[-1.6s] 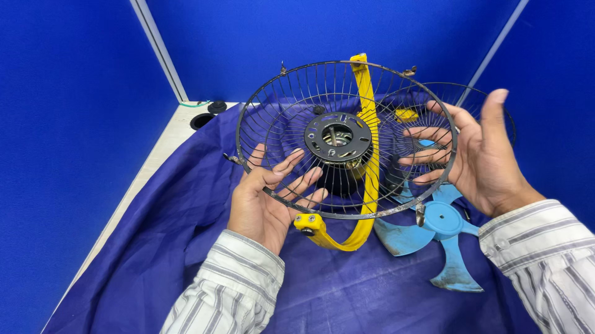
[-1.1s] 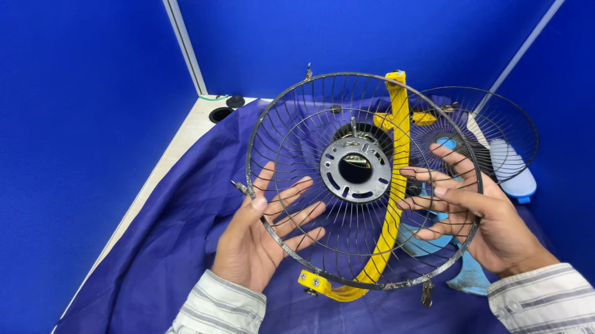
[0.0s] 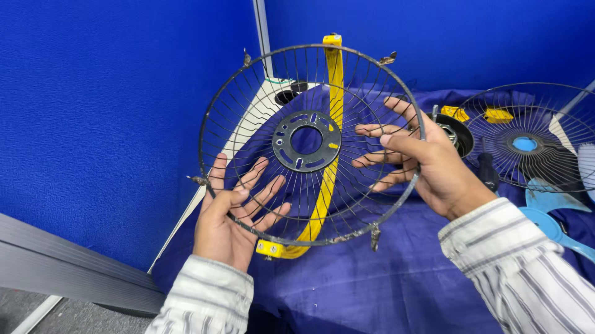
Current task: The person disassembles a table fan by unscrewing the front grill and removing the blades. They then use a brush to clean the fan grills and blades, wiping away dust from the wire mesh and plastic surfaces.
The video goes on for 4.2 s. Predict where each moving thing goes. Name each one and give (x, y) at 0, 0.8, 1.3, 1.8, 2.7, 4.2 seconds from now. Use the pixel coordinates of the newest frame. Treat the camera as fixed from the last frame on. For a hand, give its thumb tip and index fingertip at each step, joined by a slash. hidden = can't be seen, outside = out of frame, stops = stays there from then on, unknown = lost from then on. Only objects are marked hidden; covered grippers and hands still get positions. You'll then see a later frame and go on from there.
black wire fan grill with yellow handle: (310, 144) (274, 167) (257, 177) (271, 174) stops
left hand: (241, 193)/(224, 152) (224, 188)/(209, 172) (198, 192)/(176, 181) (351, 165)/(323, 117) (459, 182)/(414, 119) (461, 178)/(424, 131)
right hand: (387, 138)/(385, 103) (320, 152)/(324, 152) (368, 164)/(359, 147) (455, 124)/(457, 109) (443, 137)/(434, 130) (444, 166)/(439, 130)

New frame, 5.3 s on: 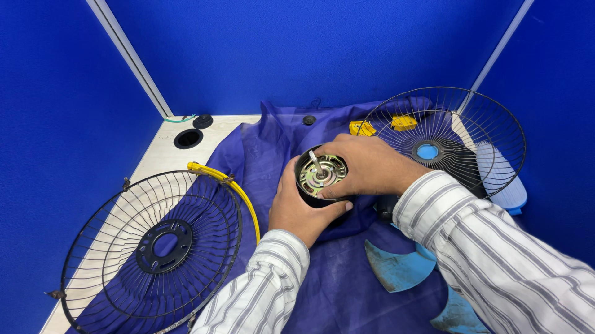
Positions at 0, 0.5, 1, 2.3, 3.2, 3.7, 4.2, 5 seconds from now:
fan motor in black housing: (323, 180) (322, 179) (331, 179) (329, 175) (275, 153) (267, 158) stops
black-handled screwdriver: (385, 208) (385, 208) (385, 208) (385, 208) (460, 199) (460, 199) (382, 182) (383, 196)
small metal screw: hidden hidden hidden hidden (341, 194) (341, 194) (341, 194) (329, 194)
left hand: (348, 207)/(307, 158) (347, 208)/(307, 159) (349, 209)/(304, 159) (345, 205)/(297, 155) (296, 173)/(247, 141) (290, 175)/(237, 148) (332, 283)/(319, 231) (322, 274)/(312, 240)
right hand: (323, 198)/(316, 159) (323, 196)/(318, 159) (333, 188)/(348, 135) (377, 227)/(365, 181) (462, 232)/(463, 205) (462, 230)/(458, 198) (354, 195)/(354, 183) (332, 198)/(335, 190)

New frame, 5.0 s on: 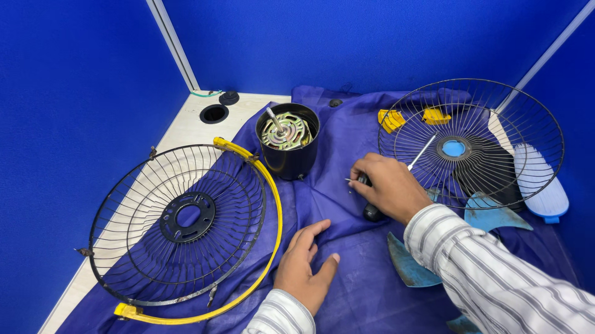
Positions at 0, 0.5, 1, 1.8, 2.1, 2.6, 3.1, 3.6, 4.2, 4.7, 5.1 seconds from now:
light blue fan blade: (432, 256) (432, 256) (432, 256) (432, 256) (493, 263) (560, 279) (566, 263) (503, 233) (298, 84) (274, 110) (267, 106)
small black knob: (363, 179) (340, 199) stops
small metal screw: (350, 180) (372, 190) (517, 253) (531, 252) (531, 252) hidden hidden hidden hidden hidden hidden
left hand: (334, 259)/(326, 225) (346, 228)/(321, 196) (357, 241)/(340, 202) (370, 226)/(354, 192) (385, 232)/(385, 192) (451, 236)/(441, 225) (478, 257)/(488, 235) (411, 236)/(400, 200) (244, 130)/(235, 103) (224, 153)/(214, 130) (210, 139)/(204, 119)
right hand: (351, 185)/(354, 178) (375, 197)/(378, 189) (518, 264)/(525, 261) (528, 257)/(550, 253) (500, 301)/(523, 276) outside outside/(590, 276) (553, 249)/(536, 249) (559, 217)/(531, 197) (465, 191)/(451, 183) (454, 215)/(446, 208)

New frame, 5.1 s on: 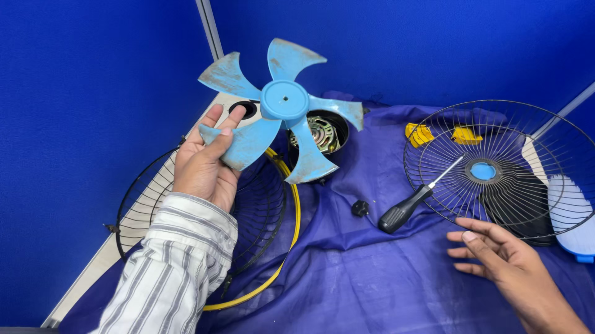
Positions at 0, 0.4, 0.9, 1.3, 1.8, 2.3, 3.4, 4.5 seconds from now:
light blue fan blade: (284, 100) (242, 60) (219, 89) (220, 109) stops
wire fan grill with blue center cap: (483, 171) (483, 171) (483, 171) (483, 171) (483, 171) (472, 151) (443, 119) (221, 110)
black-handled screwdriver: (418, 198) (418, 198) (418, 198) (418, 198) (418, 198) (418, 198) (418, 198) (379, 180)
left hand: (224, 128)/(221, 107) (196, 103)/(187, 84) (192, 111)/(179, 100) (199, 128)/(188, 123) (263, 189)/(252, 170) (303, 212)/(296, 187) (294, 178)/(305, 167) (180, 189)/(165, 158)
right hand: (467, 232)/(459, 223) (456, 233)/(451, 227) (448, 225)/(439, 221) (445, 220)/(434, 219) (445, 212)/(457, 193) (424, 197)/(423, 177) (447, 200)/(434, 173) (384, 194)/(391, 184)

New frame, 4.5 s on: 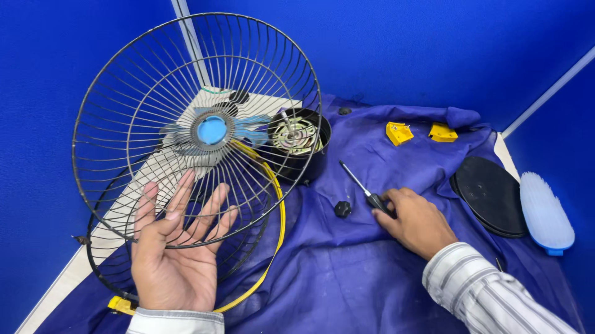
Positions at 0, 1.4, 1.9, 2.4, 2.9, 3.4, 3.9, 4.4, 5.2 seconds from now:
fan motor in black housing: (298, 144) (271, 139) (271, 139) (292, 145) stops
wire fan grill with blue center cap: (210, 129) (148, 158) (152, 159) (167, 152) (221, 146) (231, 149) (270, 152) (362, 168) (403, 195)
black-handled screwdriver: (374, 199) (418, 205) stops
blue scrub brush with white bristles: (546, 212) (546, 212) (546, 212) (546, 212) (546, 212) (535, 216) (527, 219) (503, 236) (566, 210)
left hand: (170, 216)/(152, 183) (118, 259)/(94, 220) (124, 256)/(98, 217) (134, 254)/(112, 213) (175, 244)/(155, 193) (178, 244)/(157, 187) (218, 243)/(191, 184) (301, 253)/(275, 183) (352, 234)/(334, 189)
right hand: (378, 211)/(384, 200) (261, 129)/(268, 120) (266, 128)/(275, 123) (388, 136)/(393, 119) (434, 194)/(473, 159) (445, 181)/(480, 154) (512, 215)/(520, 200) (484, 238)/(510, 217) (519, 188)/(569, 195)

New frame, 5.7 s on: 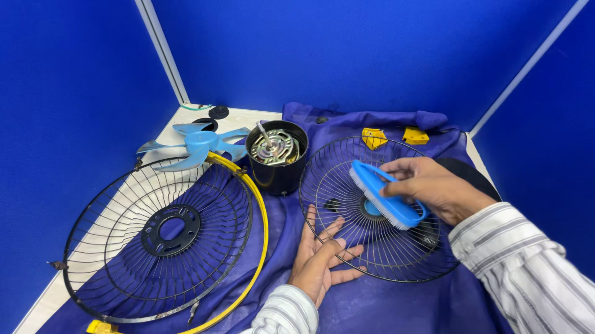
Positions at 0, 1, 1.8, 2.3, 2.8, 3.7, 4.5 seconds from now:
blue scrub brush with white bristles: (387, 195) (331, 200) (350, 211) (355, 213) (362, 225) (377, 249) (401, 259)
right hand: (381, 189)/(379, 173) (355, 207)/(364, 179) (364, 219)/(373, 189) (356, 226)/(366, 193) (359, 246)/(366, 206) (375, 272)/(362, 241) (412, 287)/(385, 252)

